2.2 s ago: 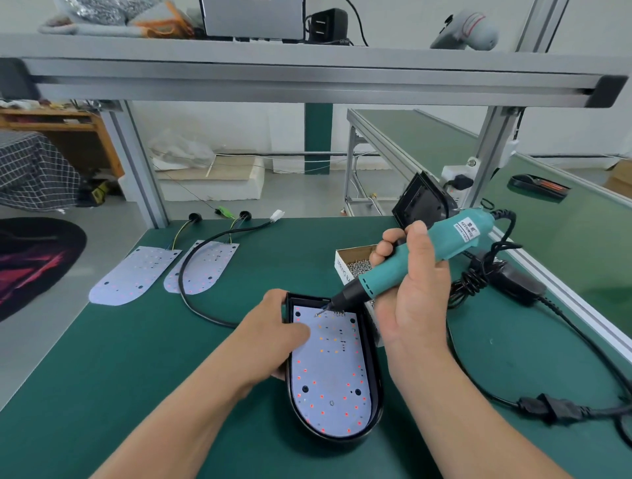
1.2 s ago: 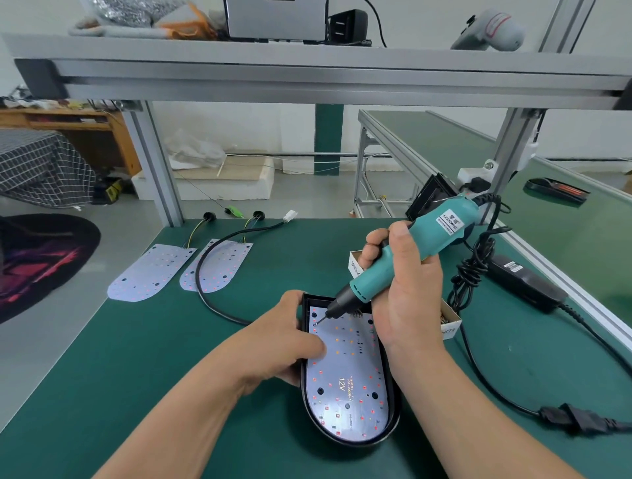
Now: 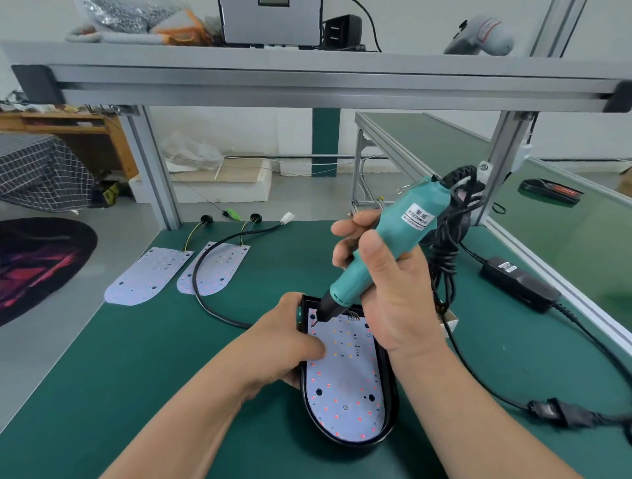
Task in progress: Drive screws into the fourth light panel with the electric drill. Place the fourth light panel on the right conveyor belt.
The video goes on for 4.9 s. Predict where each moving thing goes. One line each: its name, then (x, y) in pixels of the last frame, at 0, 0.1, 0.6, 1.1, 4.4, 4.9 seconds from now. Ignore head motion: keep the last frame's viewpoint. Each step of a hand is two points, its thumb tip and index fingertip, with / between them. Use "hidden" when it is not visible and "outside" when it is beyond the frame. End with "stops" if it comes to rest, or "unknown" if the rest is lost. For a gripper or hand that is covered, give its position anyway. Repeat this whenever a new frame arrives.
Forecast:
teal electric drill: (387, 243) (386, 242) (465, 277) (473, 306) (453, 316) (453, 316)
assembled black light panel: (347, 372) (347, 372) (346, 372) (347, 371) (344, 292) outside
left hand: (318, 351)/(320, 314) (320, 351)/(321, 314) (318, 346)/(317, 314) (258, 272)/(258, 290) (271, 278)/(290, 266) (298, 287)/(315, 286)
right hand: (361, 231)/(355, 224) (357, 233)/(352, 223) (442, 243)/(445, 245) (439, 281)/(455, 284) (367, 266)/(355, 256) outside

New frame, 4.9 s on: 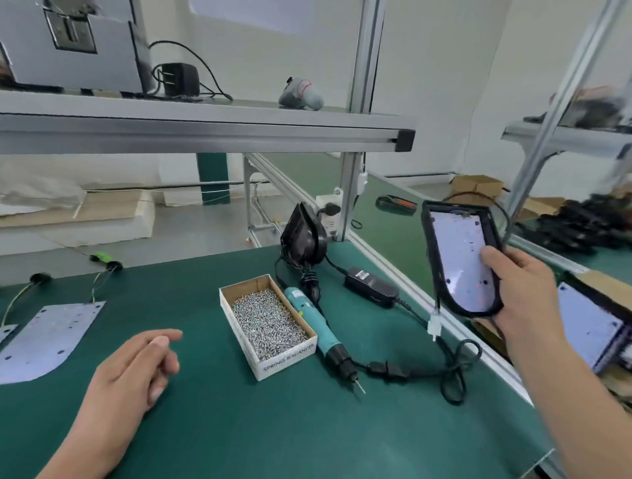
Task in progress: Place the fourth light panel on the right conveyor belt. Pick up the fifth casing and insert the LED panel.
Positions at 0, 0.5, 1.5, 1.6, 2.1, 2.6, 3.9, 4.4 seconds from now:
black plastic casing: (301, 235) (301, 235) (301, 235) (301, 235) (297, 235) (295, 240) (181, 398) (187, 400)

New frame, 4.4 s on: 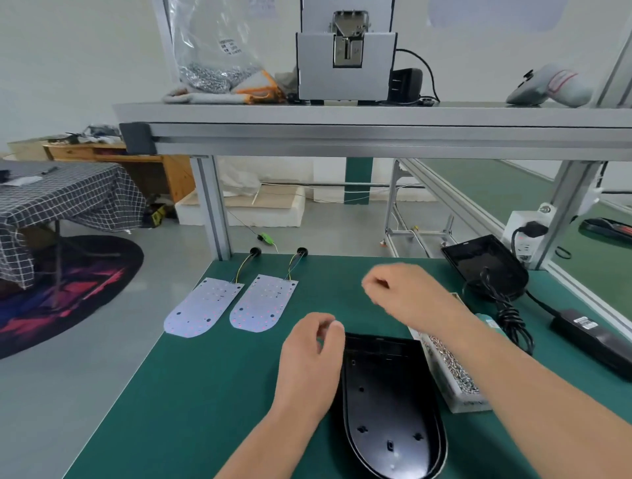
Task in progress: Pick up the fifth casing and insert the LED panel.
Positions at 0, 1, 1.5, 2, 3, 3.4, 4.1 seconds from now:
white LED board with cable: (264, 302) (310, 319) (347, 343) (331, 296) (264, 344) (301, 338) (348, 422)
left hand: (336, 324)/(342, 327) (320, 317)/(318, 294) (370, 337)/(360, 282) (353, 313)/(356, 319) (353, 310)/(352, 305) (288, 277)/(288, 281) (346, 332)/(316, 338)
right hand: (373, 285)/(375, 300) (362, 290)/(341, 289) (384, 332)/(363, 322) (411, 321)/(375, 299) (371, 314)/(375, 312) (466, 274)/(460, 273) (392, 346)/(389, 344)

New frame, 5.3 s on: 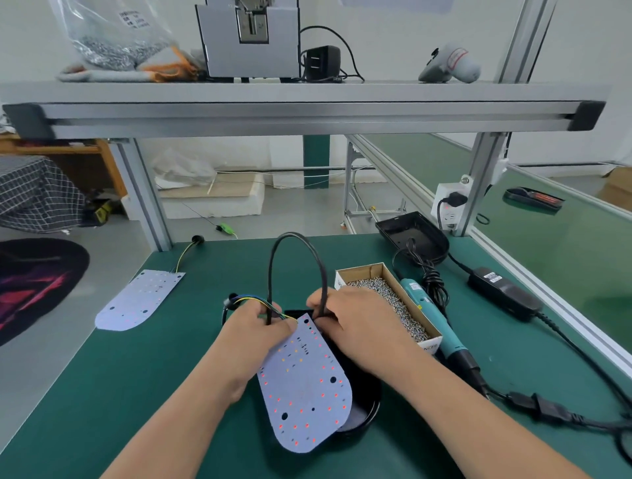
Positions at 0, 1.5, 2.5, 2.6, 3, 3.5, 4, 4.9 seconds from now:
black plastic casing: (361, 390) (348, 341) (296, 297) (310, 317) (345, 357) (328, 346) (318, 326) (262, 322)
white LED board with cable: (303, 385) (309, 371) (258, 339) (273, 358) (301, 381) (290, 364) (296, 351) (248, 331)
left hand: (295, 321)/(277, 326) (289, 307)/(279, 291) (239, 279)/(243, 251) (259, 291)/(259, 255) (289, 311)/(291, 270) (285, 291)/(265, 266) (287, 285)/(284, 299) (231, 261)/(248, 271)
right hand: (316, 314)/(310, 309) (325, 313)/(306, 311) (395, 266)/(391, 274) (400, 278)/(387, 257) (364, 288)/(341, 265) (315, 306)/(301, 290) (327, 296)/(320, 270) (409, 263)/(403, 263)

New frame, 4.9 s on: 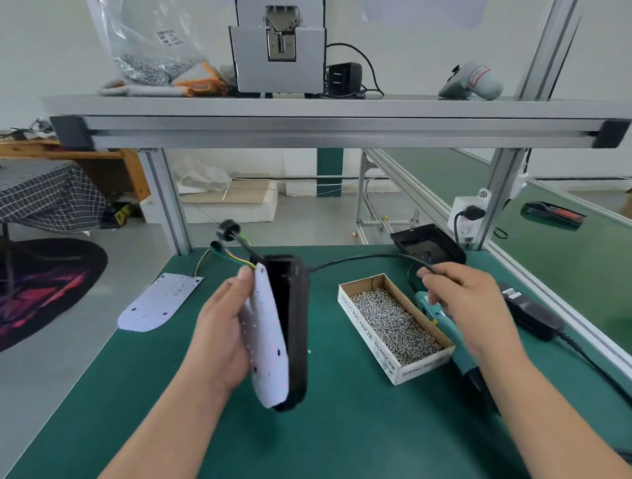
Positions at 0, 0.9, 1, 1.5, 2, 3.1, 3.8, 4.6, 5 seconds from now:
black plastic casing: (291, 331) (347, 352) (340, 352) (346, 342) (364, 351) (348, 323) (340, 286) (341, 329) (337, 321)
white LED board with cable: (266, 338) (302, 369) (299, 362) (305, 355) (321, 368) (308, 346) (340, 377) (391, 403) (403, 399)
left hand: (253, 268)/(267, 278) (305, 294)/(304, 304) (300, 290)/(297, 298) (294, 294)/(309, 300) (305, 303)/(316, 317) (295, 290)/(285, 295) (317, 303)/(310, 290) (319, 291)/(341, 297) (328, 310)/(347, 321)
right hand: (427, 276)/(421, 275) (340, 327)/(343, 316) (347, 316)/(357, 309) (335, 331)/(318, 327) (331, 318)/(317, 315) (392, 272)/(384, 263) (379, 249)/(341, 258) (344, 281)/(322, 261) (327, 287)/(313, 273)

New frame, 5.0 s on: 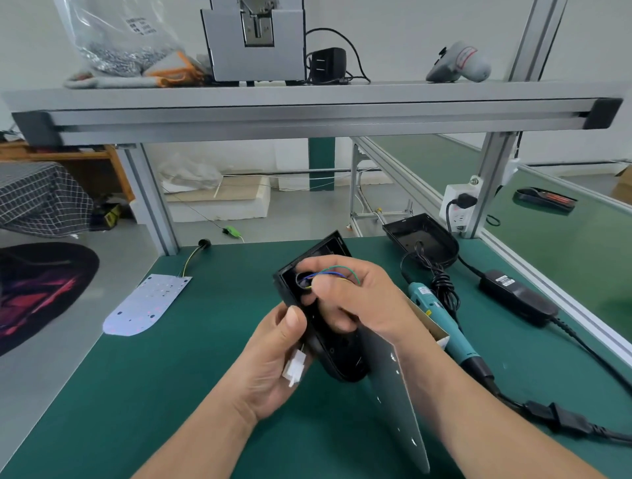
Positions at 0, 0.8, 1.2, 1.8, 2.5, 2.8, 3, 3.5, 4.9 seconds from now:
black plastic casing: (326, 318) (315, 334) (307, 337) (314, 344) (312, 339) (312, 342) (312, 337) stops
white LED board with cable: (395, 395) (366, 394) (364, 401) (366, 403) (368, 402) (367, 401) (368, 398) (366, 398) (366, 384)
left hand: (314, 308)/(337, 317) (314, 303)/(341, 297) (297, 286)/(339, 294) (320, 303)/(342, 299) (317, 309)/(333, 296) (329, 302)/(337, 293) (329, 299)/(332, 287) (329, 309)/(320, 282) (332, 299)/(339, 286)
right hand: (314, 283)/(300, 269) (323, 274)/(321, 277) (315, 279)/(315, 281) (316, 291)/(321, 289) (321, 286)/(308, 274) (321, 290)/(310, 288) (320, 287)/(302, 277) (320, 286)/(305, 272) (320, 295)/(300, 292)

